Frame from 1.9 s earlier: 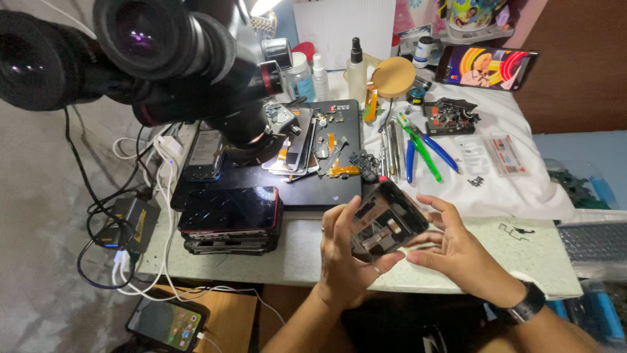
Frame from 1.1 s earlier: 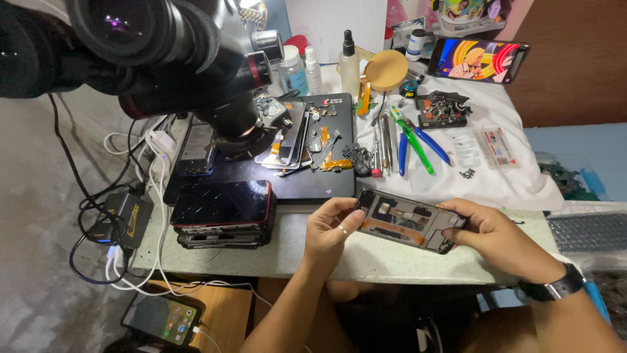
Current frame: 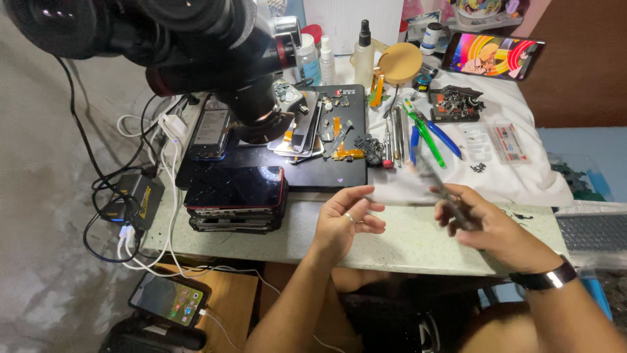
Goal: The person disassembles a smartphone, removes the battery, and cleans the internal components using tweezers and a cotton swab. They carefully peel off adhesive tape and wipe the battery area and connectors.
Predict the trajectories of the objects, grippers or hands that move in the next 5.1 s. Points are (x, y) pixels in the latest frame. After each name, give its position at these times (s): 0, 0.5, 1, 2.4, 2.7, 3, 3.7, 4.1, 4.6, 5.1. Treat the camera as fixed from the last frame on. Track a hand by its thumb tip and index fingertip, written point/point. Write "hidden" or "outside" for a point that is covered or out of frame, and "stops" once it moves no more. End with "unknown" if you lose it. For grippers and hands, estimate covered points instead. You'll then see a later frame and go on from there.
opened smartphone frame: (446, 198) (475, 177) (416, 221) (416, 231) (410, 228) (410, 228) stops
left hand: (363, 203)/(372, 190) (370, 207)/(378, 201) (363, 201)/(367, 194) (386, 233)/(390, 215) (387, 233)/(391, 214) (388, 234)/(391, 215) (373, 220)/(386, 210) stops
right hand: (454, 235)/(436, 188) (524, 187)/(428, 195) (435, 256)/(425, 196) (440, 246)/(429, 230) (429, 253)/(422, 244) (434, 254)/(420, 242) (439, 256)/(422, 240) (430, 246)/(426, 241) (453, 220)/(452, 212) (434, 228)/(435, 222)

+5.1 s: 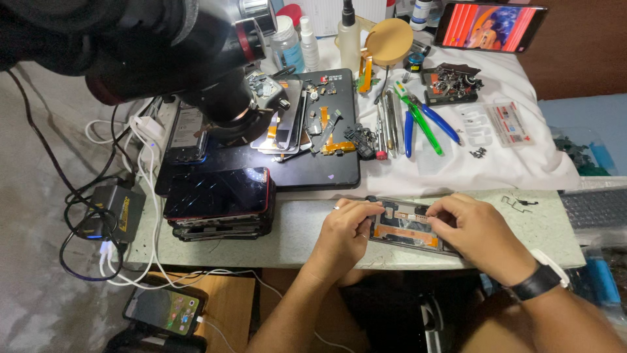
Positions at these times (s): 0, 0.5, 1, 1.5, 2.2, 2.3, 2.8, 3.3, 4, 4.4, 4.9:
opened smartphone frame: (411, 227) (403, 226) (404, 225) (401, 227) (404, 225) (405, 225) (404, 227) (399, 224) (402, 226) (403, 226) (407, 227)
left hand: (369, 222)/(381, 211) (366, 223)/(380, 211) (384, 237)/(383, 212) (385, 240)/(385, 214) (387, 242)/(377, 199) (387, 243)/(376, 195) (388, 247)/(378, 200) (392, 243)/(378, 203) (392, 246)/(378, 205) (367, 178)/(363, 178) (366, 116)/(370, 119)
right hand: (432, 223)/(433, 216) (417, 230)/(418, 218) (411, 219)/(416, 216) (409, 227)/(408, 214) (411, 226)/(416, 225) (412, 225)/(415, 224) (405, 220)/(412, 222) (403, 222)/(404, 218) (407, 223)/(413, 219) stops

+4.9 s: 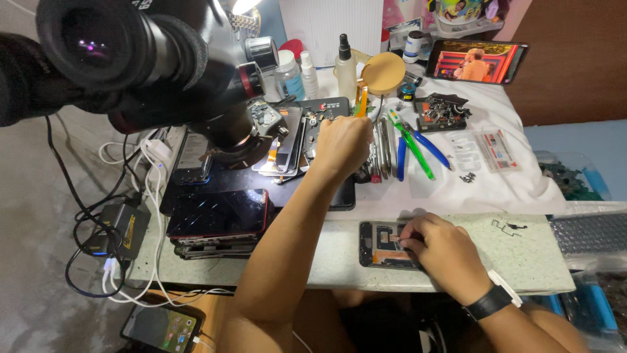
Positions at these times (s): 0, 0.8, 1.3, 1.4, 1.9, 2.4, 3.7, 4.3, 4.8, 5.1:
curved metal tweezers: (384, 148) (384, 148) hidden hidden hidden hidden (385, 106) (340, 195) (339, 221) (344, 230)
left hand: (361, 138)/(365, 141) (362, 130)/(368, 132) (381, 120)/(382, 120) (383, 118)/(386, 119) (379, 106)/(373, 100) (378, 144)/(373, 138) (383, 74)/(376, 76) (347, 185)/(346, 176) (347, 230)/(345, 214) (342, 241)/(349, 217)

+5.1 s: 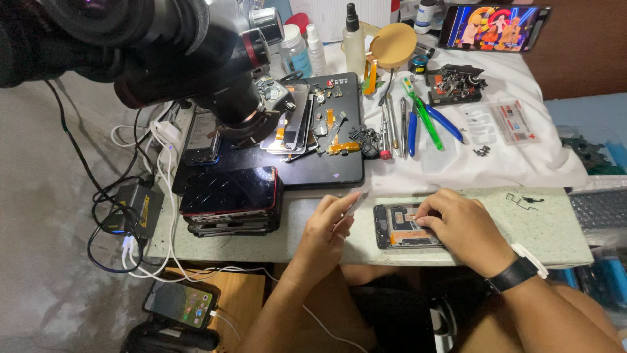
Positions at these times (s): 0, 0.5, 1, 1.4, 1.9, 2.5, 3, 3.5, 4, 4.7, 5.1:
opened smartphone frame: (414, 226) (414, 226) (414, 224) (414, 224) (414, 223) (414, 223) (414, 223) (415, 223) (421, 238) stops
curved metal tweezers: (353, 207) (364, 216) (369, 212) (371, 213) (370, 214) (367, 210) (368, 211) (375, 215) (390, 213) (394, 221) (389, 219)
left hand: (350, 219)/(358, 194) (352, 229)/(360, 214) (357, 221)/(360, 214) (361, 227)/(365, 207) (364, 224)/(370, 211) (359, 216)/(371, 209) (368, 222)/(367, 209) (364, 223)/(370, 215) (374, 214)/(378, 210) (381, 219)/(386, 217) (380, 222)/(389, 215)
right hand: (422, 220)/(424, 217) (422, 220)/(424, 216) (422, 219)/(424, 215) (422, 218)/(424, 215) (421, 217)/(423, 214) (421, 217)/(423, 214) (417, 220)/(417, 210) (422, 220)/(424, 215) (433, 227)/(427, 223) (426, 232)/(420, 228) (432, 231)/(422, 227)

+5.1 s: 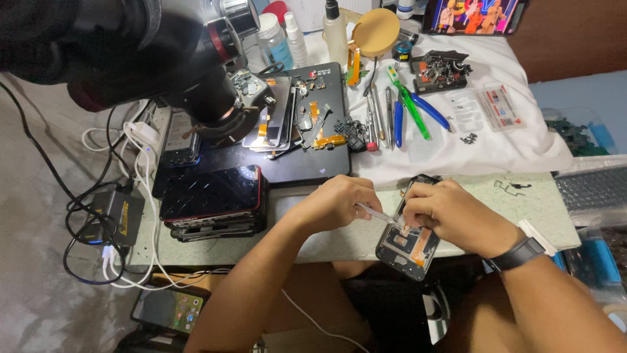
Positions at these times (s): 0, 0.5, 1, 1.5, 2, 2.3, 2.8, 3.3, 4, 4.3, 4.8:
curved metal tweezers: (378, 215) (384, 212) (378, 212) (376, 221) (352, 212) (381, 244) (384, 229) (382, 227) (383, 232) (385, 220) (381, 205)
left hand: (370, 218)/(378, 211) (372, 207)/(381, 208) (367, 215)/(379, 210) (360, 221)/(372, 215) (339, 223)/(345, 211) (391, 253)/(376, 230) (396, 249)/(377, 247) (396, 246)/(376, 245) (394, 247)/(378, 244) (387, 237)/(375, 229) (380, 214)/(371, 214)
right hand: (422, 225)/(412, 222) (427, 226)/(410, 221) (417, 224)/(413, 221) (415, 224)/(413, 220) (406, 241)/(402, 234) (400, 235)/(404, 232) (400, 233)/(406, 231) (407, 234)/(409, 226) (400, 236)/(405, 230) (397, 229)/(400, 227) (393, 222)/(395, 219)

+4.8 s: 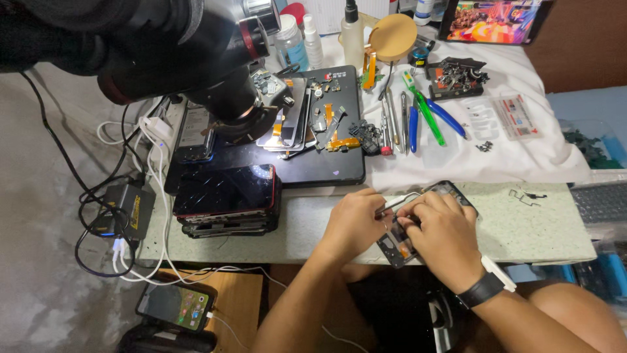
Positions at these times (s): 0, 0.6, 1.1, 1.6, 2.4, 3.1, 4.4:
opened smartphone frame: (416, 226) (416, 226) (419, 220) (419, 218) (421, 221) (420, 212) (422, 213)
curved metal tweezers: (391, 205) (386, 206) (383, 201) (384, 198) (385, 201) (385, 193) (387, 193)
left hand: (390, 214)/(381, 214) (388, 217)/(382, 209) (389, 209)/(379, 202) (388, 207)/(378, 201) (388, 208)/(378, 201) (389, 205)/(378, 195) (386, 202)/(378, 196)
right hand: (403, 222)/(405, 219) (401, 219)/(403, 217) (401, 217)/(404, 212) (401, 215)/(402, 206) (398, 220)/(402, 207) (407, 208)/(409, 203) (397, 204)/(401, 202)

